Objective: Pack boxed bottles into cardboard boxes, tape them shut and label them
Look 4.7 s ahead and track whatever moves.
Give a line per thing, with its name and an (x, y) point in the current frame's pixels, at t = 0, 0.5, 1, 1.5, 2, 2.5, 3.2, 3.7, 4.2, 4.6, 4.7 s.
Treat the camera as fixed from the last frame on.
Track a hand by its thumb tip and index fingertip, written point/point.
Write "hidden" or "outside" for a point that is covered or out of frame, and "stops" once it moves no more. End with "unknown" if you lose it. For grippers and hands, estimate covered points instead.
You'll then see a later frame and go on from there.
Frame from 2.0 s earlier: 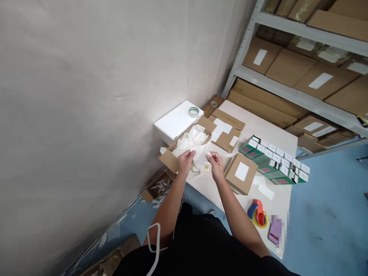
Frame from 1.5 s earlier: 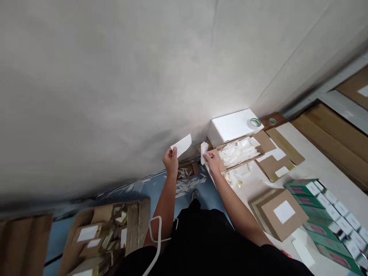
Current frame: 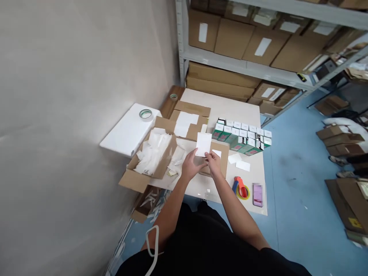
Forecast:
white adhesive label: (204, 144) (222, 155) (221, 158) (221, 158) (202, 153) (193, 156) hidden hidden hidden hidden hidden
small taped cardboard box: (214, 159) (214, 159) (214, 159) (216, 157) (206, 155) (201, 157) (191, 158) (115, 268) outside outside outside
left hand: (204, 162)/(197, 150) (218, 160)/(215, 159) (218, 164)/(216, 162) (217, 163)/(213, 156) (202, 157)/(196, 156) (203, 164)/(194, 158) (195, 185)/(177, 169) outside outside outside outside
right hand: (204, 152)/(204, 155) (224, 161)/(227, 160) (223, 164)/(228, 163) (222, 164)/(225, 164) (212, 162)/(210, 159) (206, 167)/(212, 157) (207, 171)/(206, 157) outside/(141, 250) outside outside outside

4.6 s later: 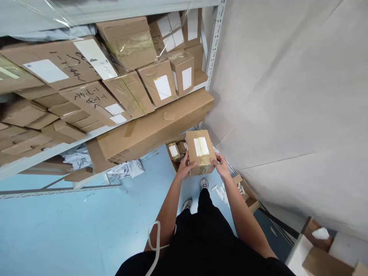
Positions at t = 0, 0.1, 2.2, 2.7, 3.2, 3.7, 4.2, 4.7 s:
left hand: (196, 162)/(188, 150) (196, 159)/(188, 149) (199, 147)/(194, 144) (205, 139)/(204, 133) (275, 175)/(273, 164) outside outside outside

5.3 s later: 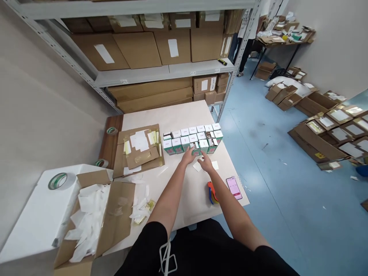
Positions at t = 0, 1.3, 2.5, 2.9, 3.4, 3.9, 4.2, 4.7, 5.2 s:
orange and blue tape dispenser: (213, 193) (213, 193) (211, 189) (161, 182) (47, 232) (43, 235) stops
green and white bottle carton: (195, 149) (185, 170) (180, 191) (180, 191) (180, 191) (180, 191) (177, 191) (173, 190) (159, 200)
left hand: (195, 156)/(194, 148) (181, 179)/(182, 169) (161, 202)/(162, 192) (121, 224)/(121, 212) outside (49, 260)/(44, 249) (148, 202)/(147, 189) (171, 193)/(168, 183) (154, 204)/(152, 193)
right hand: (198, 160)/(199, 151) (188, 176)/(186, 169) (208, 194)/(210, 194) (159, 194)/(162, 188) (39, 248)/(37, 242) (82, 225)/(78, 215) (159, 190)/(160, 180) (176, 195)/(179, 182) (162, 198)/(163, 189)

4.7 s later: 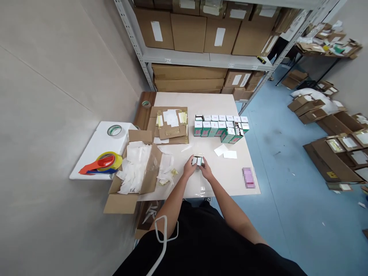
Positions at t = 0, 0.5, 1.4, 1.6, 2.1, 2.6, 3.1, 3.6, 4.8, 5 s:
green and white bottle carton: (198, 162) (186, 167) (188, 169) (187, 168) (189, 169) stops
cream bottle: hidden (186, 166) (189, 167) (188, 166) (189, 158) (188, 146) (181, 150) (187, 153) stops
left hand: (197, 164)/(194, 155) (182, 169)/(180, 160) (187, 174)/(188, 163) unknown
right hand: (200, 167)/(203, 158) (188, 166)/(188, 160) (187, 172)/(191, 165) (187, 171)/(191, 163) (188, 157)/(191, 148) (190, 145)/(193, 124) (188, 151)/(192, 130) (187, 163)/(195, 137) (185, 167)/(197, 140) (185, 166)/(196, 141)

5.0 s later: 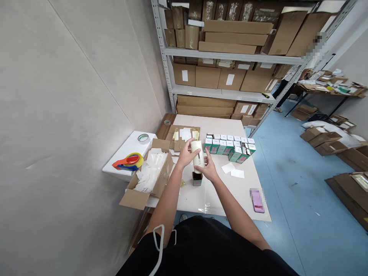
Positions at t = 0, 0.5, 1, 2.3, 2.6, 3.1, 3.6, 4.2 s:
green and white bottle carton: (197, 179) (197, 177) (198, 178) (198, 175) (194, 170) (191, 169) (195, 169) (195, 169)
cream bottle: (198, 155) (195, 165) (196, 171) hidden hidden hidden hidden hidden
left hand: (201, 150)/(195, 138) (196, 163)/(196, 157) (197, 171)/(197, 165) (195, 175)/(193, 169) (192, 169)/(190, 164) (173, 165)/(172, 159) (135, 175)/(132, 169) (116, 188)/(113, 182)
right hand: (195, 166)/(206, 148) (204, 175)/(202, 171) (203, 180)/(200, 176) (199, 175)/(198, 172) (194, 172)/(193, 167) (186, 170)/(184, 163) (146, 172)/(144, 165) (135, 169)/(134, 164)

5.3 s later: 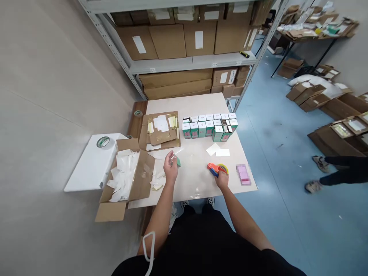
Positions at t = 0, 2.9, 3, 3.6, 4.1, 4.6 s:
flattened cardboard box with labels and yellow tape: (163, 128) (159, 124) (159, 123) (153, 114) (176, 124) (196, 150)
left hand: (175, 156)/(173, 151) (152, 130)/(154, 129) (150, 126)/(153, 125) (135, 126)/(141, 122) (159, 142)/(158, 132) (183, 164)/(182, 156)
right hand: (215, 177)/(216, 175) (162, 132)/(164, 134) (163, 129)/(165, 131) (166, 124)/(169, 123) (189, 134)/(192, 131) (211, 163)/(209, 160)

